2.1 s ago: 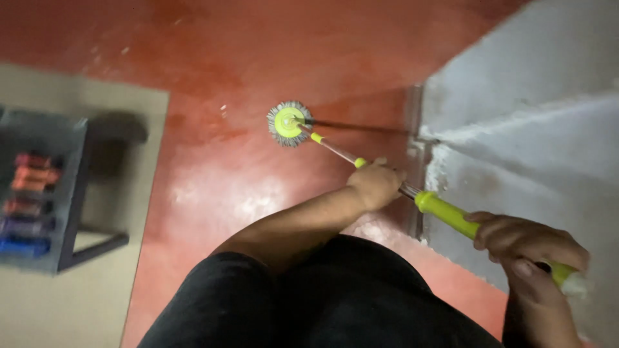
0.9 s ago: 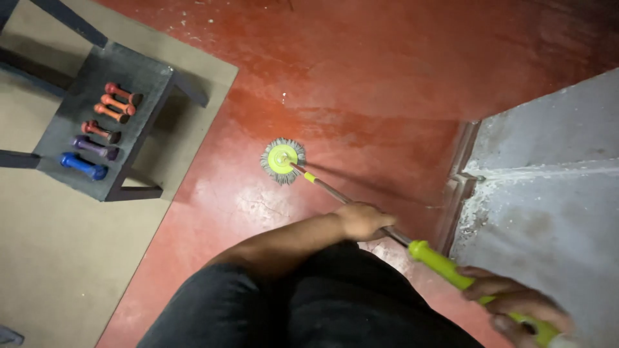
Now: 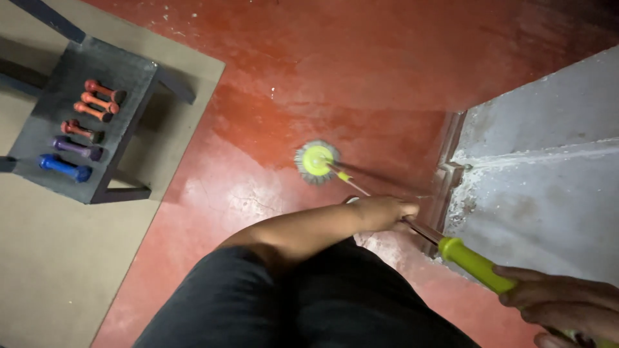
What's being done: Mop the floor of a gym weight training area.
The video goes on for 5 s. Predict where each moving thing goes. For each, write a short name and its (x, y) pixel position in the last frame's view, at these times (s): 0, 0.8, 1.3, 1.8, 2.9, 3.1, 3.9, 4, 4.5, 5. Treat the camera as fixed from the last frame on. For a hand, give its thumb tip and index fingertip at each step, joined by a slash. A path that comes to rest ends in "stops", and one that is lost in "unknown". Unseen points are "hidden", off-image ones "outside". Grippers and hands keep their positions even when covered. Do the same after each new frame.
lime-green spin mop: (411, 222) (294, 180) (388, 250) outside (496, 343) outside (445, 303) (418, 288) (451, 313) (420, 312)
left hand: (407, 227)/(410, 218) (288, 173)/(288, 166) (361, 235)/(366, 217) (508, 319)/(505, 307) (441, 303)/(444, 300) outside (404, 277)/(406, 268) (379, 264)/(381, 255) (410, 286)/(409, 274) (394, 292)/(390, 281)
right hand: (529, 330)/(532, 320) (350, 231)/(345, 223) outside outside outside outside outside outside outside outside

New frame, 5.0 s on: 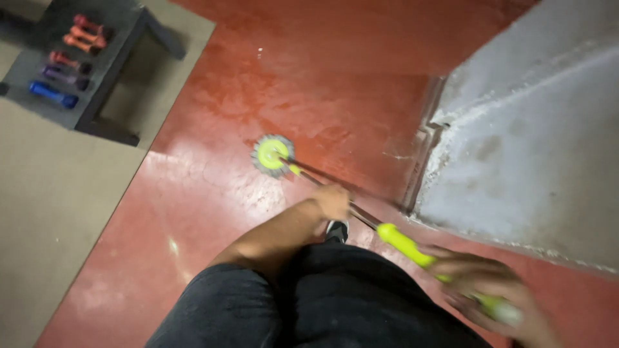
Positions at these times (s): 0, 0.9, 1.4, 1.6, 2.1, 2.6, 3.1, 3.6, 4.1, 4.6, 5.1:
lime-green spin mop: (358, 213) (314, 227) (288, 210) (245, 185) (258, 218) (247, 235) (221, 213) (320, 301) (272, 246) (346, 314) outside
left hand: (346, 214)/(344, 207) (315, 227)/(316, 220) (300, 214)/(305, 197) (258, 185)/(258, 171) (262, 212)/(267, 207) (262, 234)/(264, 218) (229, 211)/(229, 190) (328, 293)/(333, 280) (275, 232)/(276, 226) (330, 278)/(336, 275) (397, 338)/(402, 333)
right hand: (447, 297)/(445, 288) (357, 311)/(355, 301) (331, 282)/(326, 275) (276, 235)/(258, 224) (301, 286)/(290, 273) (285, 311)/(283, 309) (245, 281)/(247, 275) outside outside/(278, 346) outside outside

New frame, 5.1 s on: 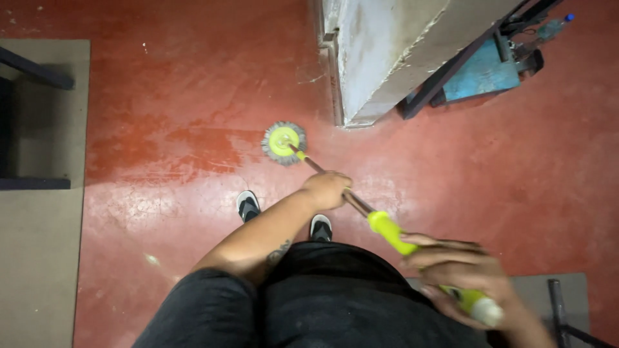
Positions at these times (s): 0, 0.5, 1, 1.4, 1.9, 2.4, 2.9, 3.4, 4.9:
lime-green spin mop: (354, 201) (338, 181) (388, 176) (388, 186) (303, 192) (376, 228) (238, 225) (135, 241) (194, 307)
left hand: (342, 199)/(344, 193) (329, 162)/(333, 163) (375, 164)/(383, 161) (372, 182)/(374, 175) (295, 186)/(292, 177) (372, 230)/(366, 219) (243, 210)/(243, 208) (176, 245)/(162, 227) (220, 289)/(218, 283)
right hand: (422, 283)/(424, 278) (394, 240)/(393, 238) (446, 243)/(447, 248) (479, 237)/(475, 243) (368, 242)/(354, 233) (505, 290)/(496, 288) (287, 266)/(286, 264) (182, 285)/(167, 270) outside

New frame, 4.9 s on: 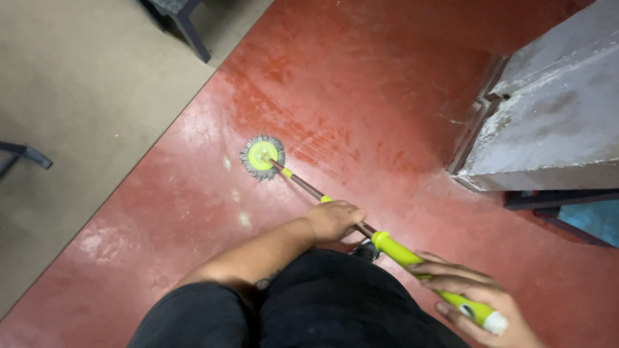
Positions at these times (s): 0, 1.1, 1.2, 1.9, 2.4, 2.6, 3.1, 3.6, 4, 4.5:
lime-green spin mop: (362, 227) (377, 239) (394, 254) (317, 196) (461, 300) (489, 304) (482, 345) (438, 330) outside (447, 331)
left hand: (356, 229)/(357, 223) (357, 233)/(355, 222) (365, 240)/(366, 229) (301, 194)/(302, 174) (424, 280)/(435, 270) (450, 278)/(461, 270) (437, 314)/(438, 301) (389, 292)/(395, 288) (473, 337)/(474, 328) (411, 300)/(408, 291)
right hand: (435, 303)/(426, 288) outside/(484, 328) outside (367, 269)/(367, 263) outside outside outside outside outside outside

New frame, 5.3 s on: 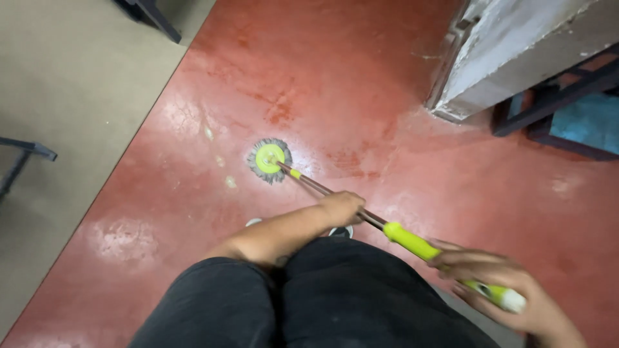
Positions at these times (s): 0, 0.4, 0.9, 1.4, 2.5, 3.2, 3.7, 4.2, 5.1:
lime-green spin mop: (368, 217) (313, 208) (160, 145) (201, 220) (239, 266) (229, 228) (351, 292) (332, 297) outside
left hand: (359, 218)/(356, 211) (314, 212)/(314, 206) (192, 158)/(192, 143) (225, 227)/(228, 218) (258, 259)/(263, 246) (243, 219)/(246, 206) (361, 269)/(367, 255) (321, 272)/(327, 259) (377, 323)/(378, 311)
right hand: (460, 292)/(443, 279) (373, 281)/(365, 276) (163, 194)/(147, 178) (215, 294)/(202, 284) outside (224, 319)/(231, 322) outside outside outside

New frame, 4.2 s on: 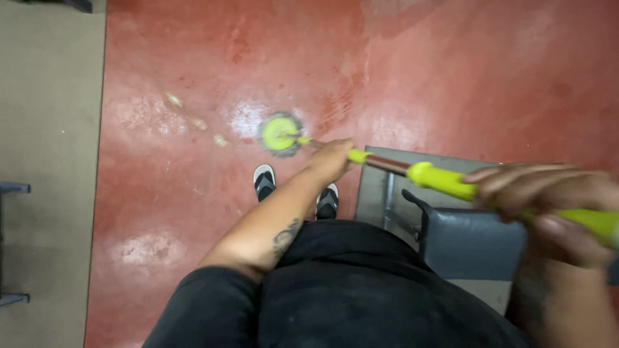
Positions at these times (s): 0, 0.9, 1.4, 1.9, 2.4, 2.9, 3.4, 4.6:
lime-green spin mop: (377, 162) (441, 190) (370, 185) (390, 213) (370, 217) (217, 213) (205, 210) (135, 223)
left hand: (352, 165)/(353, 151) (422, 184)/(419, 174) (339, 174)/(341, 173) (363, 190)/(366, 187) (364, 209)/(363, 202) (245, 199)/(241, 190) (235, 206)/(228, 196) (170, 208)/(163, 198)
right hand: (539, 218)/(529, 226) (584, 319)/(601, 326) (524, 254)/(523, 251) (532, 338)/(544, 346) outside/(500, 347) (221, 315)/(237, 306) (234, 279)/(233, 281) (144, 295)/(142, 289)

